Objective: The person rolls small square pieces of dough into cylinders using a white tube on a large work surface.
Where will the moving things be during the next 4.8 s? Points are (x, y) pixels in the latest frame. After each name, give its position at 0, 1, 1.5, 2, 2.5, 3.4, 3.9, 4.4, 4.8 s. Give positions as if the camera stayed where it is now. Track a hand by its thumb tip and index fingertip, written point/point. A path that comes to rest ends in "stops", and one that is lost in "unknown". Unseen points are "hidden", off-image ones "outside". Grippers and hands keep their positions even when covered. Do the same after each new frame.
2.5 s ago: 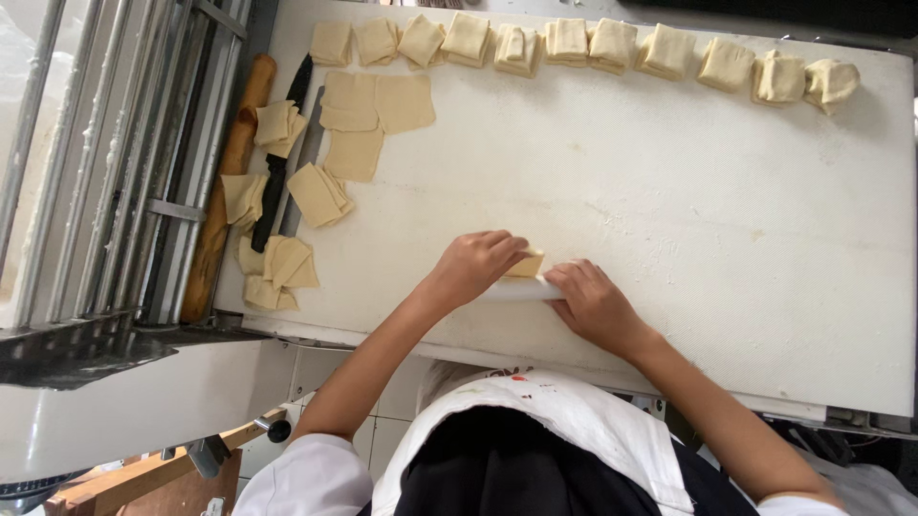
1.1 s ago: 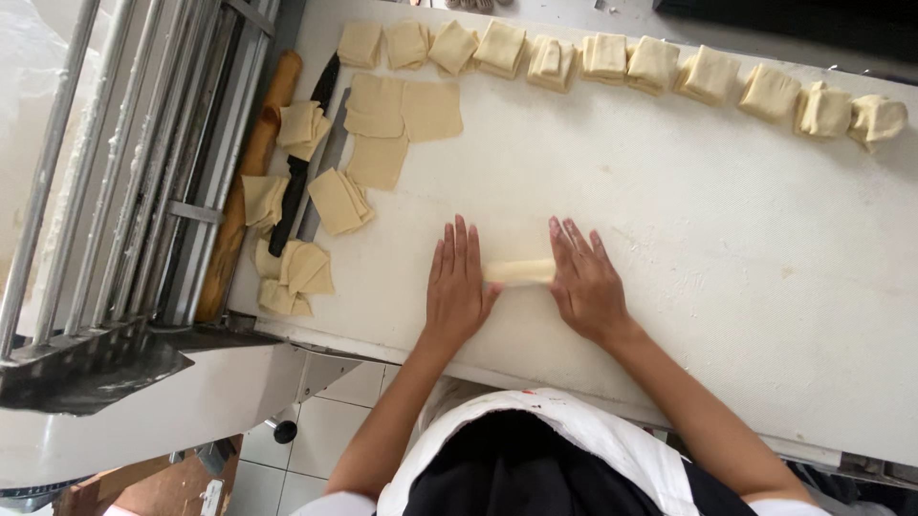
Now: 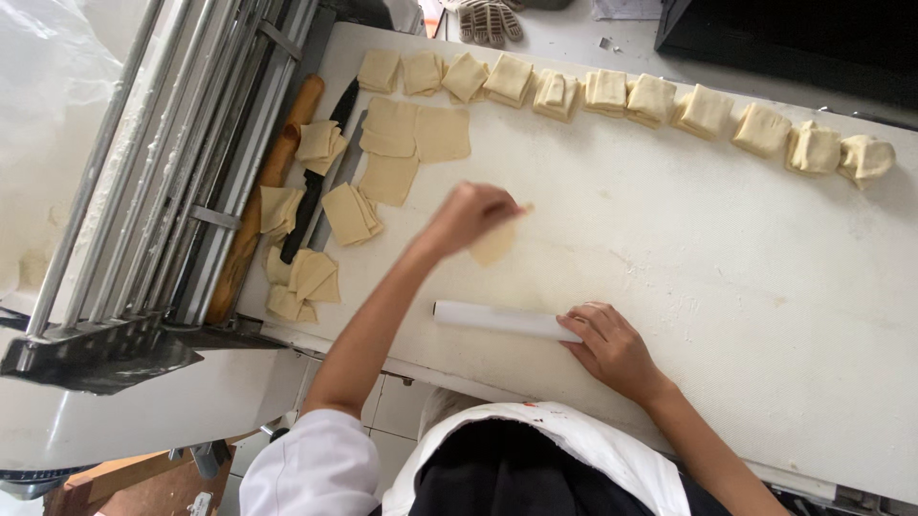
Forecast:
white plastic tube: (514, 321) (506, 310) (502, 318) (543, 330) (509, 369) (540, 304) (534, 332) (520, 383) (521, 287)
square dough piece: (496, 238) (441, 183) stops
stack of dough squares: (379, 70) (370, 68) (513, 141) (629, 260) (630, 244) stops
square dough piece: hidden hidden hidden hidden (515, 302) (532, 292) (537, 285) (561, 304) (521, 277)
left hand: (519, 213)/(515, 211) (387, 66)/(361, 53) (524, 143)/(520, 113) (639, 256)/(646, 247) (504, 277)/(505, 256) (523, 294)/(513, 244) (535, 277)/(531, 253) (542, 301)/(544, 281) (495, 263)/(494, 233)
right hand: (564, 345)/(562, 321) (546, 331)/(553, 299) (529, 336)/(530, 306) (571, 353)/(576, 325) (537, 384)/(532, 354) (561, 302)/(582, 265) (571, 358)/(573, 333) (555, 387)/(563, 369) (524, 313)/(552, 294)

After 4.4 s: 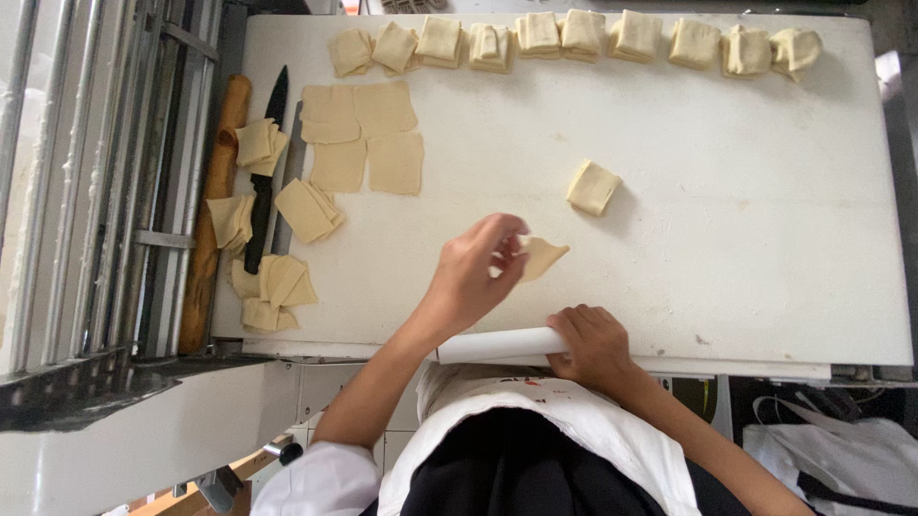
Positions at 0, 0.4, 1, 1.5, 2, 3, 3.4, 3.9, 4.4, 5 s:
white plastic tube: (514, 344) (497, 250) (500, 241) (502, 282) (517, 293) (498, 300) (508, 298) stops
square dough piece: (538, 257) (496, 240) (498, 257) (500, 277) (523, 278) (443, 109) stops
left hand: (518, 258)/(517, 237) (466, 230)/(460, 200) (473, 221)/(454, 184) (488, 295)/(440, 240) (507, 273)/(513, 268) (592, 164)/(576, 135) (600, 185)/(595, 168) (570, 181)/(570, 167) (573, 188)/(578, 171) (565, 186)/(570, 176)
right hand: (548, 341)/(554, 322) (506, 275)/(529, 251) (521, 221)/(526, 176) (537, 276)/(548, 232) (548, 305)/(550, 277) (547, 315)/(545, 290) stops

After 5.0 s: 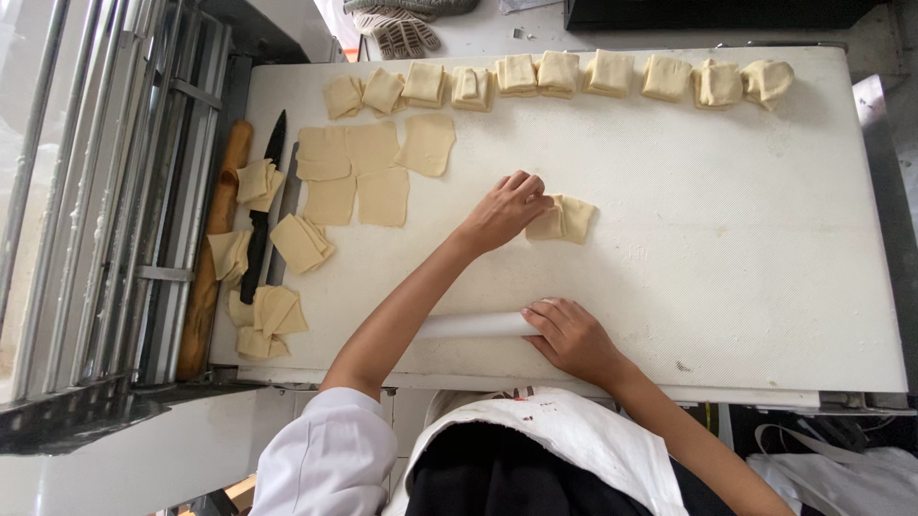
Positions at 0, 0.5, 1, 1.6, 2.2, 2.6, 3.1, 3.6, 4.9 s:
white plastic tube: (485, 325) (483, 328) (473, 339) (466, 280) (486, 250) (482, 294) (596, 233) (473, 279) (465, 309)
square dough piece: hidden (529, 286) (512, 276) (466, 271) (478, 264) (487, 260) (475, 286) (453, 298) (450, 285)
left hand: (543, 212)/(548, 203) (525, 282)/(528, 248) (502, 280)/(497, 253) (430, 270)/(437, 245) (476, 209)/(481, 169) (449, 290)/(476, 256) (496, 270)/(478, 260) (391, 281)/(369, 262) (429, 326)/(442, 303)
right hand: (527, 340)/(525, 314) (527, 341)/(528, 315) (499, 360)/(501, 325) (481, 305)/(492, 276) (512, 234)/(528, 197) (507, 312)/(511, 281) (589, 288)/(599, 275) (491, 299)/(507, 273) (502, 311)/(493, 286)

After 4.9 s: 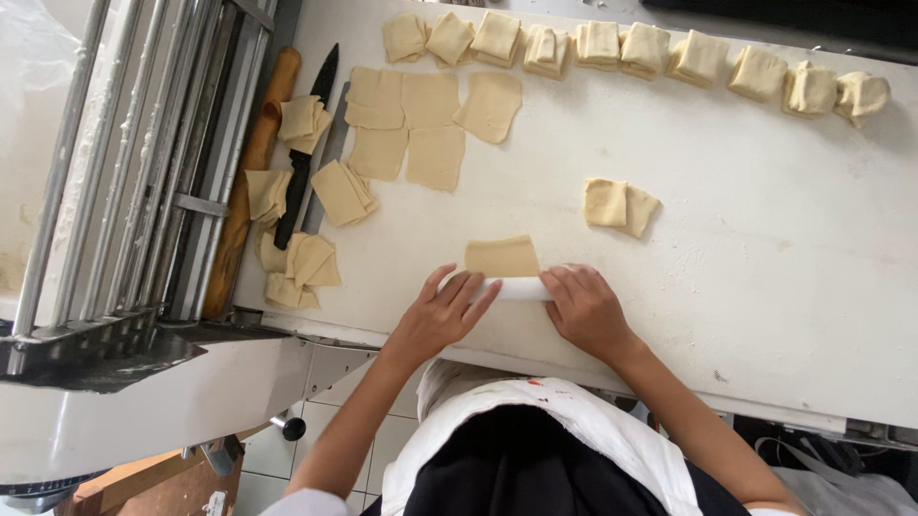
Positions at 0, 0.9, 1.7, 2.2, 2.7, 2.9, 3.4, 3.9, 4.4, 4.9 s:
white plastic tube: (514, 288) (704, 248) (720, 254) (567, 273) (531, 240) (531, 272) (527, 315) (627, 297) (515, 273) (516, 277)
square dough piece: (502, 261) (499, 208) (484, 172) stops
square dough piece: hidden hidden (602, 212) (529, 282) (524, 243) (521, 268) (520, 274) (553, 279) (512, 270) (516, 274)
left hand: (474, 299)/(495, 278) (501, 190)/(491, 199) (609, 210)/(605, 199) (499, 233)/(492, 209) (501, 195)/(488, 163) (508, 258)/(493, 217) (503, 285)/(501, 249) (552, 276)/(544, 261) (488, 255)/(478, 230) (495, 231)/(481, 196)
right hand: (550, 296)/(546, 270) (676, 296)/(694, 282) (687, 305)/(703, 293) (575, 299)/(605, 282) (547, 212)/(549, 185) (552, 267)/(557, 225) (577, 309)/(570, 293) (650, 296)/(661, 290) (525, 296)/(541, 267) (531, 241)/(529, 200)

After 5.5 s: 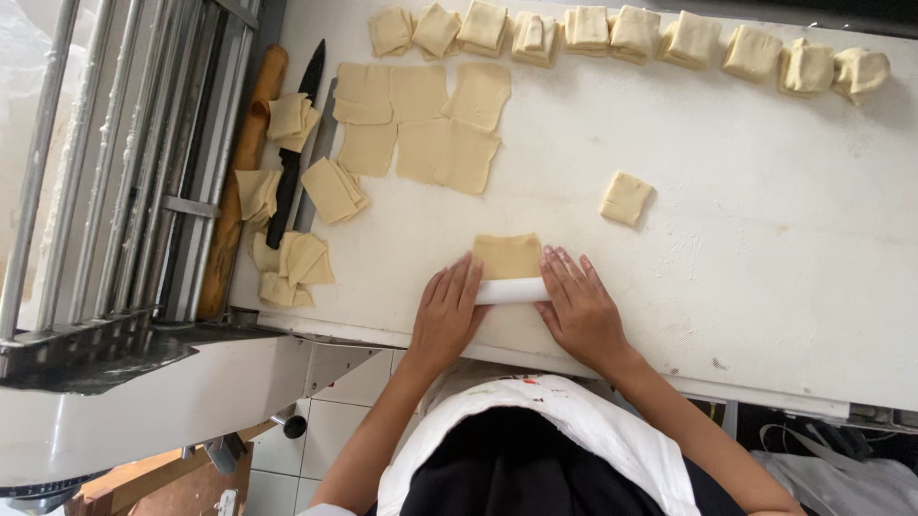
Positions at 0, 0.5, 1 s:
white plastic tube: (511, 291) (518, 339) (523, 323)
square dough piece: (508, 259) (514, 274) (480, 90)
left hand: (489, 307)/(477, 261) (526, 253)/(511, 237) (545, 61)/(528, 68)
right hand: (537, 303)/(545, 261) (573, 331)/(563, 314) (580, 335)/(571, 312)

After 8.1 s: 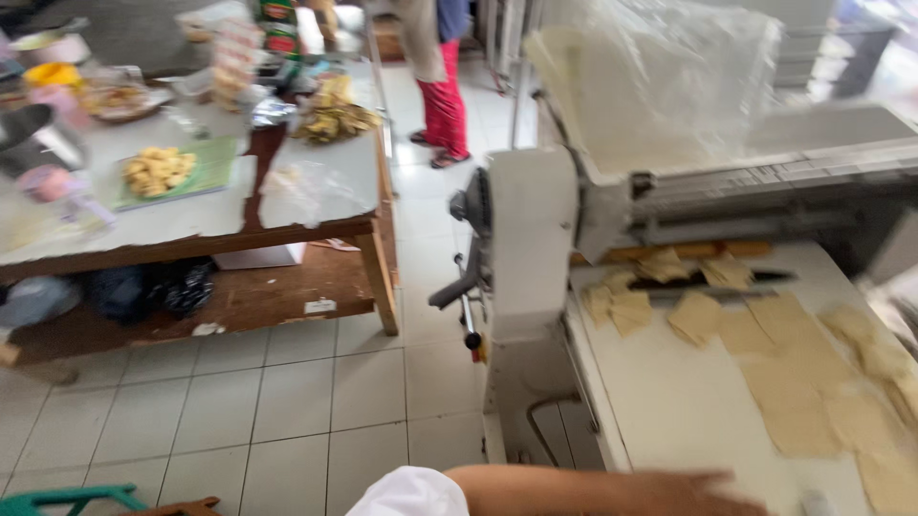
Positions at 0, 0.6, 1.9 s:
white plastic tube: (821, 507) (784, 484) outside
square dough piece: hidden (797, 472) outside
left hand: outside (797, 443)/(845, 427) outside/(873, 478)
right hand: (776, 440)/(805, 460) (770, 509)/outside outside

